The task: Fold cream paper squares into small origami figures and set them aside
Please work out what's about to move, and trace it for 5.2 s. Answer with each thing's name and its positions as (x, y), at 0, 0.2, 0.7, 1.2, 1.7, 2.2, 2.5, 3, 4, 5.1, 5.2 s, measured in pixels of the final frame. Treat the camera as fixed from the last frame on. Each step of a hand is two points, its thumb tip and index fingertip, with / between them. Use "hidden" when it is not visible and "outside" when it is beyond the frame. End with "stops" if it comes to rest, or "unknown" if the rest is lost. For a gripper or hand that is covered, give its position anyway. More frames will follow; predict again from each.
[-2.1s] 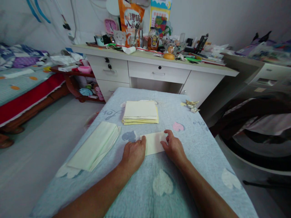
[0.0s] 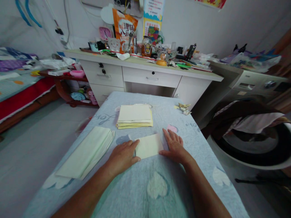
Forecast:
folded cream paper square: (149, 146) (149, 146) (149, 146) (149, 147) (150, 142) (149, 139) (150, 137) (147, 139) (146, 143) stops
left hand: (138, 158)/(139, 142) (138, 158)/(139, 141) (139, 155)/(138, 137) (143, 150)/(140, 140) (143, 141)/(137, 127) (141, 138)/(137, 128) (143, 140)/(139, 130) (142, 139)/(136, 129) (137, 145)/(143, 141) (141, 148)/(142, 150) (141, 148)/(142, 150)
right hand: (161, 153)/(163, 130) (167, 151)/(167, 129) (156, 144)/(161, 129) (156, 144)/(158, 136) (160, 139)/(161, 134) (159, 140)/(161, 137) (160, 139)/(163, 138) (162, 144)/(164, 128) (152, 159)/(149, 158) (152, 149)/(155, 152) (152, 149)/(155, 151)

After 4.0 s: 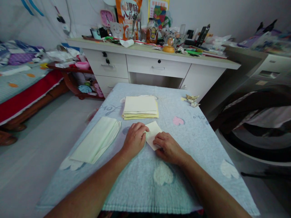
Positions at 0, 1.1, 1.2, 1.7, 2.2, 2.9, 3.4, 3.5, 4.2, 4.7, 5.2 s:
left hand: (144, 135)/(149, 132) (147, 138)/(148, 140) (147, 138)/(148, 140) (147, 138)/(148, 139) (147, 138)/(154, 137) stops
right hand: (158, 149)/(155, 148) (158, 140)/(161, 142) (158, 139)/(161, 142) (159, 139)/(161, 141) (159, 138)/(161, 140) (159, 139)/(155, 139) (152, 138)/(155, 130) (151, 138)/(155, 130) (158, 142)/(162, 123) (168, 145)/(169, 124) (159, 141)/(162, 130)

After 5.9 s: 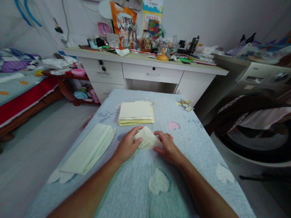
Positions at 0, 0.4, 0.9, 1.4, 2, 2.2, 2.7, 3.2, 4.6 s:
folded cream paper square: (147, 139) (149, 137) (152, 137) (152, 139) (152, 143) (152, 144) (153, 140) stops
left hand: (141, 138)/(142, 127) (143, 138)/(136, 122) (142, 148)/(145, 129) (141, 145)/(150, 136) (147, 155)/(153, 155) (148, 157)/(153, 155) (150, 151)/(150, 154) (149, 145)/(148, 147) (149, 145)/(152, 142)
right hand: (156, 148)/(154, 136) (159, 137)/(163, 129) (160, 135)/(164, 125) (159, 136)/(163, 124) (157, 140)/(159, 126) (158, 142)/(157, 136) (161, 152)/(158, 149) (158, 149)/(159, 151) (155, 145)/(155, 145)

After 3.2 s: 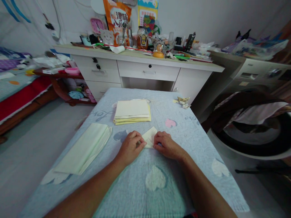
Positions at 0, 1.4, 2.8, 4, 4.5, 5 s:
left hand: (146, 143)/(144, 145) (146, 143)/(149, 139) (140, 144)/(149, 140) (139, 144)/(148, 142) stops
right hand: (154, 146)/(156, 148) (152, 143)/(151, 142) (143, 145)/(151, 140) (158, 147)/(152, 141) (146, 148)/(151, 140) (156, 147)/(152, 140)

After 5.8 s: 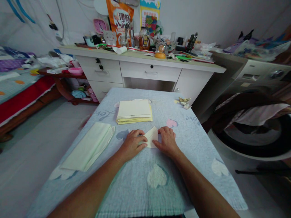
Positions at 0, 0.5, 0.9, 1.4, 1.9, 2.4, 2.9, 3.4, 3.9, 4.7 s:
folded cream paper square: (151, 137) (146, 137) (143, 140) (147, 143) (148, 143) (147, 145) stops
left hand: (146, 144)/(148, 142) (146, 141)/(145, 127) (144, 138)/(144, 133) (142, 136)/(140, 131) (140, 137)/(141, 134) (138, 144)/(144, 139) (140, 145)/(148, 137) (139, 145)/(148, 137) (140, 145)/(148, 137) (144, 143)/(149, 138)
right hand: (154, 141)/(158, 133) (150, 141)/(149, 138) (151, 137)/(151, 139) (153, 136)/(154, 138) (152, 137)/(154, 131) (150, 148)/(151, 138) (151, 141)/(147, 139) (152, 142)/(148, 142) (150, 143)/(148, 142) (150, 143)/(146, 143)

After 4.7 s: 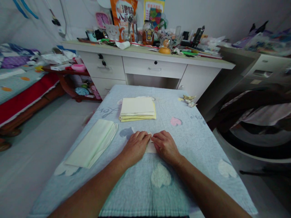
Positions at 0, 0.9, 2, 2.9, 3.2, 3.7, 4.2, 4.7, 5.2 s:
right hand: (153, 142)/(150, 141) (153, 143)/(149, 142) (157, 137)/(156, 137) (155, 141)/(152, 141) stops

